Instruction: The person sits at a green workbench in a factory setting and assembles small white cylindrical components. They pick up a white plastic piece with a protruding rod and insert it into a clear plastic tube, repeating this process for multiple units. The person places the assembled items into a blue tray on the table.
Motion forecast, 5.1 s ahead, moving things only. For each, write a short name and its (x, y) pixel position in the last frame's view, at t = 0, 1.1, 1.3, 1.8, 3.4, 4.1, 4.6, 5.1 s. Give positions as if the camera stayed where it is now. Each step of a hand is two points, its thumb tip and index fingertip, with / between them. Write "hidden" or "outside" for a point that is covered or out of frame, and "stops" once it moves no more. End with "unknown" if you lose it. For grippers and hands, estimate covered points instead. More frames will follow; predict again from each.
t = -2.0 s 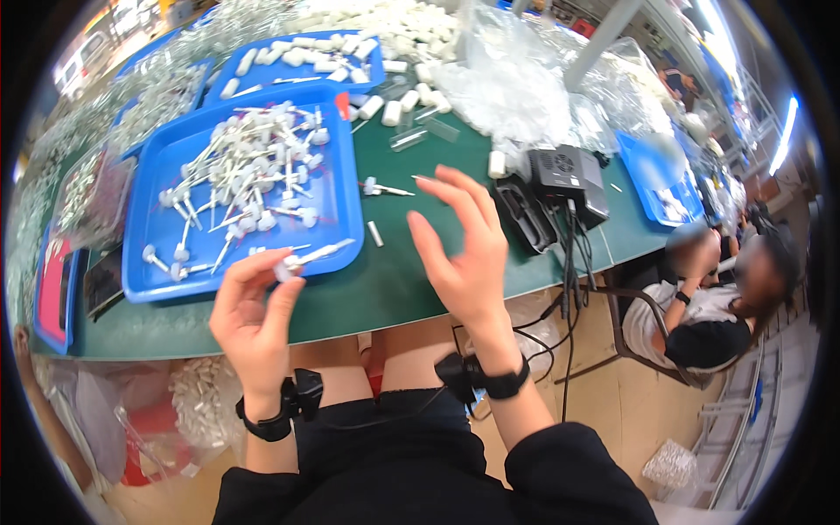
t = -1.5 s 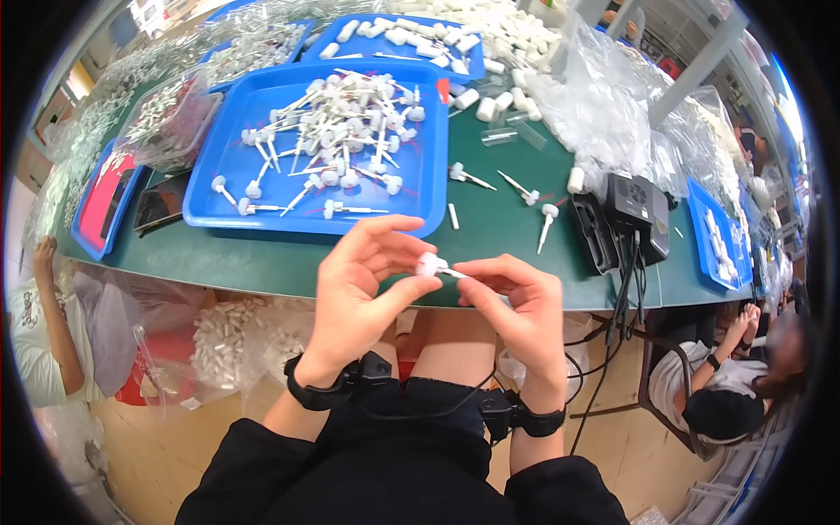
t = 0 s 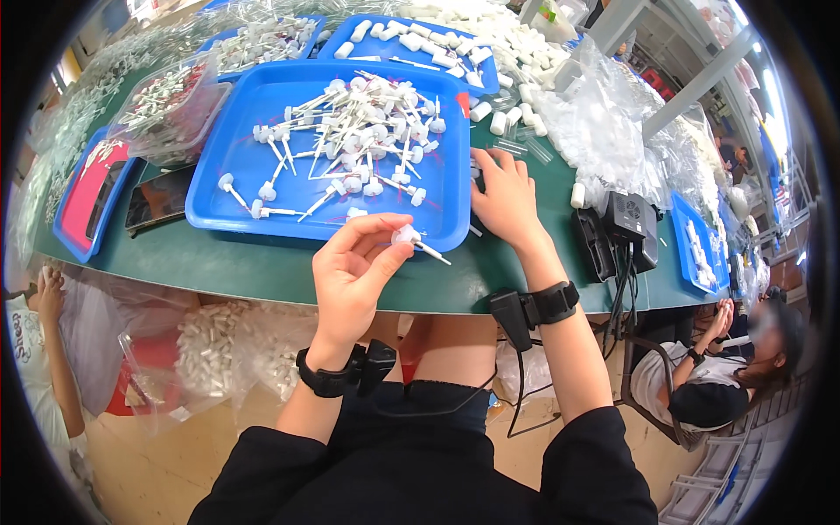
white rod piece with round cap and red wires: (416, 243) (381, 237) (402, 242) (401, 247) (448, 270) (458, 315) (446, 307) (427, 280)
white cylindrical sleeve: hidden hidden hidden hidden (518, 284) (488, 316) (478, 311) (456, 279)
left hand: (405, 247)/(401, 221) (364, 241)/(362, 217) (380, 248)/(374, 219) (383, 258)/(374, 229) (420, 281)/(430, 248) (429, 321)/(447, 303) (427, 314)/(443, 290) (422, 293)/(425, 267)
right hand: (472, 181)/(470, 153) (458, 215)/(446, 171) (484, 375)/(452, 372) (594, 333)/(610, 312) (514, 303)/(513, 269) (499, 321)/(485, 312) (489, 328)/(494, 303) (508, 264)/(509, 227)

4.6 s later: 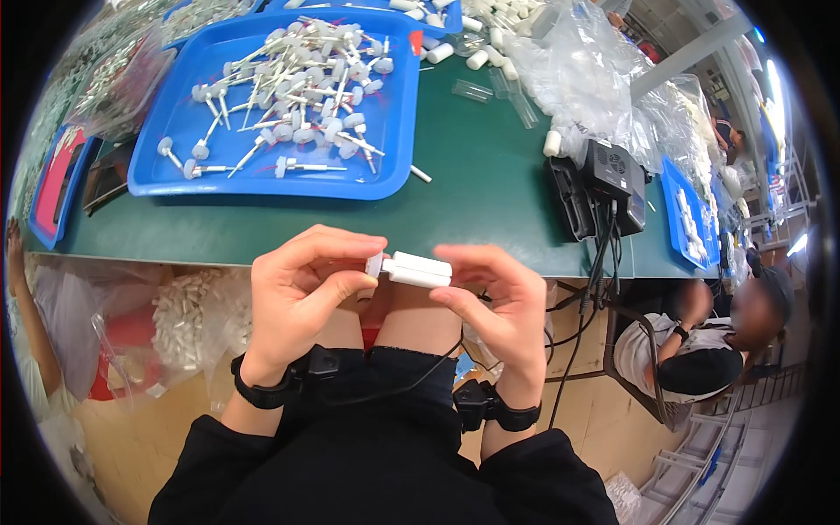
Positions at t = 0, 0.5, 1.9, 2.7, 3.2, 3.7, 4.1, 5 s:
white rod piece with round cap and red wires: (381, 265) (356, 233) (353, 271) (357, 282) (378, 298) (378, 302) (377, 296) (381, 321)
white cylindrical sleeve: (420, 270) (391, 232) (393, 268) (391, 297) (417, 302) (415, 305) (411, 304) (421, 328)
clear plastic tube: (472, 91) (472, 91) (455, 269) (435, 310) (427, 303) (419, 306) (414, 305) (426, 329)
left hand: (360, 274)/(374, 245) (352, 249)/(353, 218) (378, 284)/(369, 260) (372, 302)/(378, 278) (377, 305)/(380, 276) (371, 314)/(375, 294) (383, 324)/(376, 273) (388, 341)/(379, 302)
right hand: (434, 291)/(440, 260) (455, 213)/(458, 170) (445, 287)/(452, 245) (425, 324)/(433, 298) (418, 319)/(422, 273) (406, 320)/(412, 279) (412, 313)/(414, 288) (392, 350)/(409, 293)

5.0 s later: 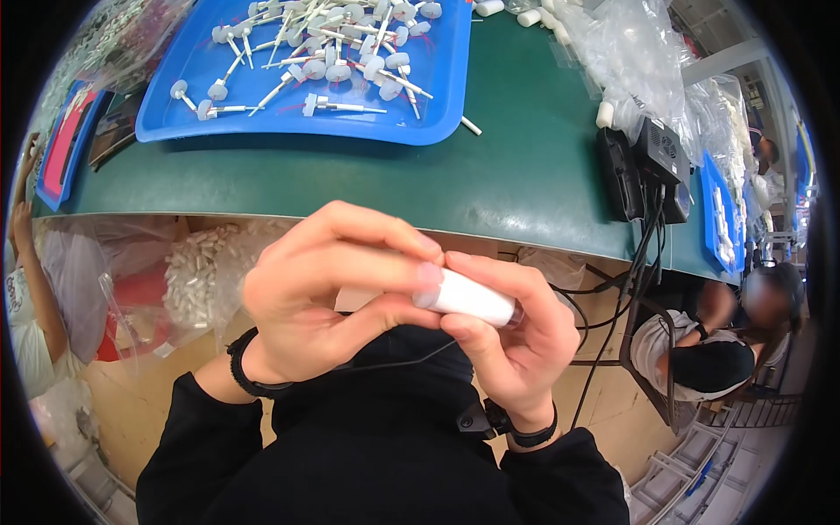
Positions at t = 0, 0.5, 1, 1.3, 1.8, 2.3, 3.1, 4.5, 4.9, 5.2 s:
white rod piece with round cap and red wires: (425, 287) (428, 318) (436, 279) (475, 259) (480, 268) (484, 276) (486, 238) (194, 278) hidden hidden
white cylindrical sleeve: (472, 299) (475, 327) (478, 290) (471, 289) (470, 290) (469, 291) (472, 257) (203, 286) hidden hidden
clear plastic tube: (478, 301) (480, 328) (482, 291) (470, 295) (469, 294) (468, 294) (470, 260) (205, 288) hidden hidden
left hand: (429, 312)/(427, 264) (420, 327)/(434, 289) (426, 304)/(456, 241) (456, 280)/(471, 221) (458, 302)/(465, 258) (458, 309)/(465, 254) (442, 272)/(450, 222) (183, 284)/(193, 263) (290, 308)/(293, 313) (285, 314)/(281, 317)
right hand: (434, 323)/(460, 257) (438, 331)/(465, 288) (442, 302)/(460, 256) (514, 244)/(427, 275) (477, 253)/(454, 322) (500, 223)/(465, 309) (503, 210)/(464, 278) (392, 309)/(392, 277) (429, 280)/(440, 247) (496, 293)/(480, 270)

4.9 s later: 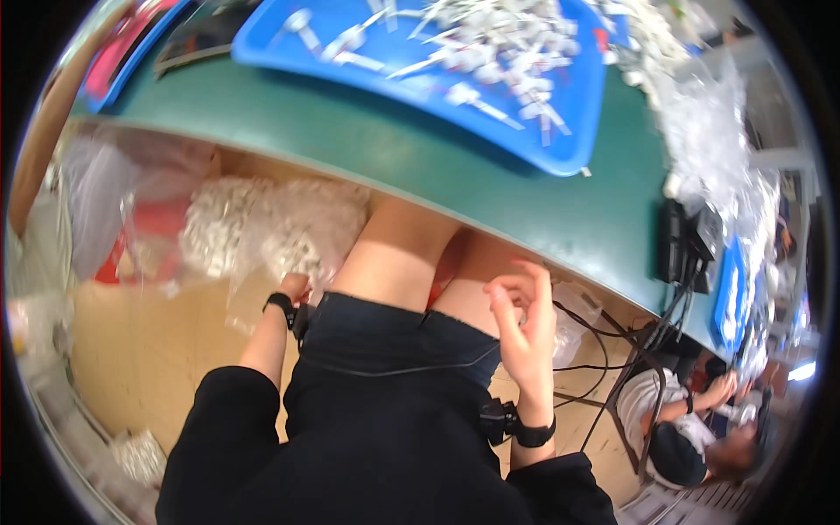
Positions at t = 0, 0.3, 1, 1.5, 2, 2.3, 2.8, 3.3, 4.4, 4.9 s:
white rod piece with round cap and red wires: hidden hidden hidden hidden hidden (645, 47) (537, 76) (538, 120) (575, 239) (562, 242)
white cylindrical sleeve: (606, 57) (606, 57) (606, 57) hidden hidden hidden (609, 58) (649, 134) (617, 268) (603, 269)
left hand: (309, 277)/(311, 283) (298, 281)/(294, 283) (302, 270)/(291, 271) (310, 317)/(333, 283) unknown
right hand: (498, 291)/(513, 262) (579, 319)/(571, 297) (640, 120)/(651, 132) (574, 32)/(583, 37) (638, 74)/(634, 84) (665, 114)/(645, 129) (629, 82)/(617, 65) (657, 148)/(655, 129) (613, 282)/(634, 251) (604, 281)/(614, 248)

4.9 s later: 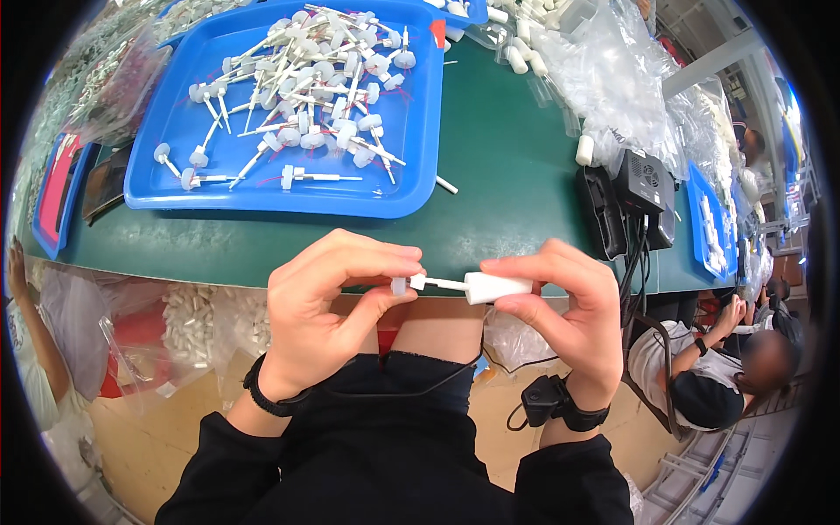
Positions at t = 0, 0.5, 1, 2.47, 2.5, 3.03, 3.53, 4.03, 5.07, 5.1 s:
white rod piece with round cap and red wires: (425, 282) (421, 283) (408, 288) (354, 242) (359, 239) (366, 238) (375, 247) (372, 279) (406, 357) (406, 361)
white cylindrical sleeve: (497, 287) (483, 289) (453, 293) (399, 240) (404, 238) (412, 225) (420, 238) (417, 279) (444, 340) (445, 343)
clear plastic tube: hidden hidden hidden (520, 128) (543, 148) (479, 258) (478, 274) (463, 303) (443, 355) (444, 359)
left hand: (396, 283)/(413, 262) (398, 283)/(412, 265) (402, 279)/(412, 262) (389, 260)/(388, 219) (385, 255)/(384, 217) (388, 248)/(388, 219) (397, 254)/(398, 227) (396, 292)/(398, 274) (384, 356)/(399, 357) (384, 358)/(403, 361)
right hand: (499, 302)/(495, 264) (473, 315)/(495, 272) (443, 315)/(462, 271) (556, 141)/(542, 110) (562, 179)/(539, 138) (455, 275)/(466, 231) (459, 282)/(472, 242) (448, 310)/(455, 279) (433, 367)/(438, 338) (434, 368)/(439, 340)

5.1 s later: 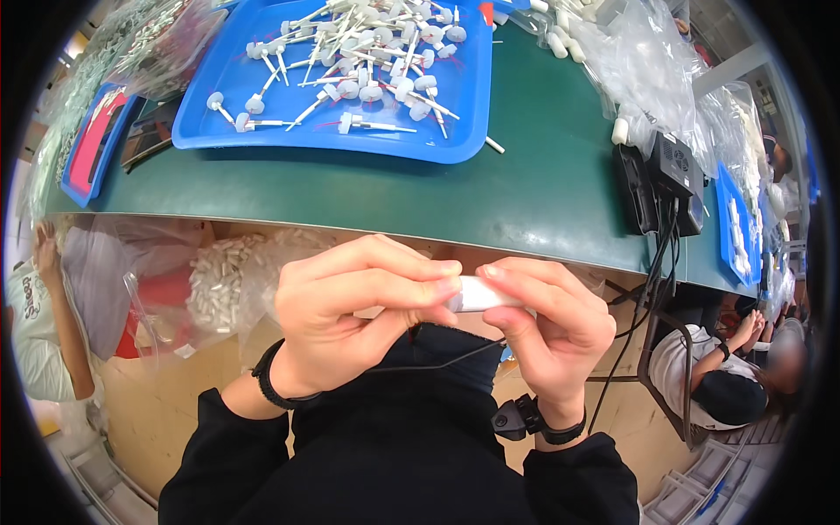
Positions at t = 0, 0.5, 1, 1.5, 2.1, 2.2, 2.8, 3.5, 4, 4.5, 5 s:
white rod piece with round cap and red wires: (454, 294) (466, 287) (468, 318) (466, 332) (468, 266) (478, 268) (474, 279) (468, 276) (488, 288) (478, 305) (373, 250)
white cylindrical sleeve: (487, 294) (502, 288) (497, 319) (492, 333) (470, 296) (477, 296) (462, 301) (461, 302) (439, 293) (419, 284) (396, 275)
clear plastic tube: (492, 294) (505, 290) (500, 319) (495, 333) (470, 299) (477, 299) (461, 304) (460, 304) (484, 294) (474, 308) (400, 279)
left hand: (432, 292)/(454, 287) (450, 306)/(452, 274) (465, 333)/(462, 313) (447, 331)/(462, 321) (446, 277)/(438, 171) (435, 269)/(433, 174) (360, 260)/(366, 206) (358, 272)/(362, 228) (375, 287)/(384, 243) (445, 341)/(436, 270) (385, 272)/(387, 216)
right hand: (479, 308)/(488, 273) (487, 297)/(512, 262) (491, 325)/(511, 296) (487, 334)/(506, 306) (491, 254)/(442, 295) (496, 239)/(465, 297) (477, 260)/(462, 308) (472, 247)/(468, 308) (489, 235)/(493, 318) (483, 241)/(473, 327) (432, 328)/(459, 249)

